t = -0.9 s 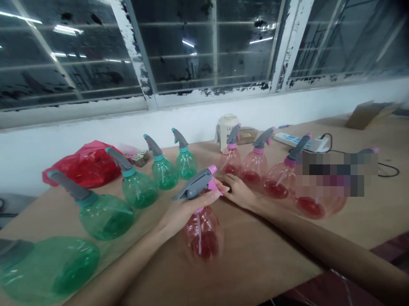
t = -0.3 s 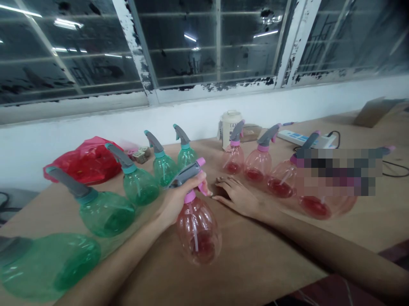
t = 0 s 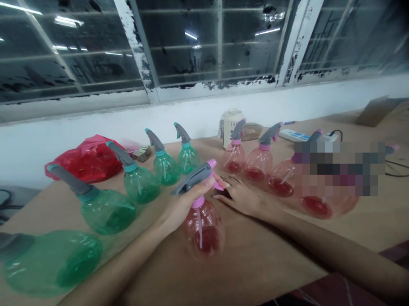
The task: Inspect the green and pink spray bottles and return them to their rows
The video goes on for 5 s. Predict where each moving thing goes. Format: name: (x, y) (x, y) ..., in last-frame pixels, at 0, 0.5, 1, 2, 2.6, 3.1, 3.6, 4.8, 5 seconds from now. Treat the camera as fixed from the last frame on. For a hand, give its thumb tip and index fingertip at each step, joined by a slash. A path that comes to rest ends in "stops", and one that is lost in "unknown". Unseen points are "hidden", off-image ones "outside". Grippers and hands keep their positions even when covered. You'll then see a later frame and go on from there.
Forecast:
pink spray bottle: (202, 212) (199, 213) (196, 217) (196, 210) (195, 208) (198, 209) (202, 207) (211, 159) (211, 155)
left hand: (208, 180)/(217, 191) (200, 174)/(214, 179) (202, 170)/(213, 180) (210, 183)/(216, 191) (213, 183)/(216, 190) (220, 186)/(222, 177) (222, 190)/(223, 171) (200, 216)/(197, 208) (204, 224)/(202, 218)
right hand: (217, 197)/(215, 185) (217, 198)/(215, 183) (217, 198)/(215, 184) (217, 198)/(215, 184) (217, 198)/(215, 183) (217, 199)/(215, 186) (222, 196)/(217, 195) (205, 168)/(216, 151) (205, 164)/(216, 147)

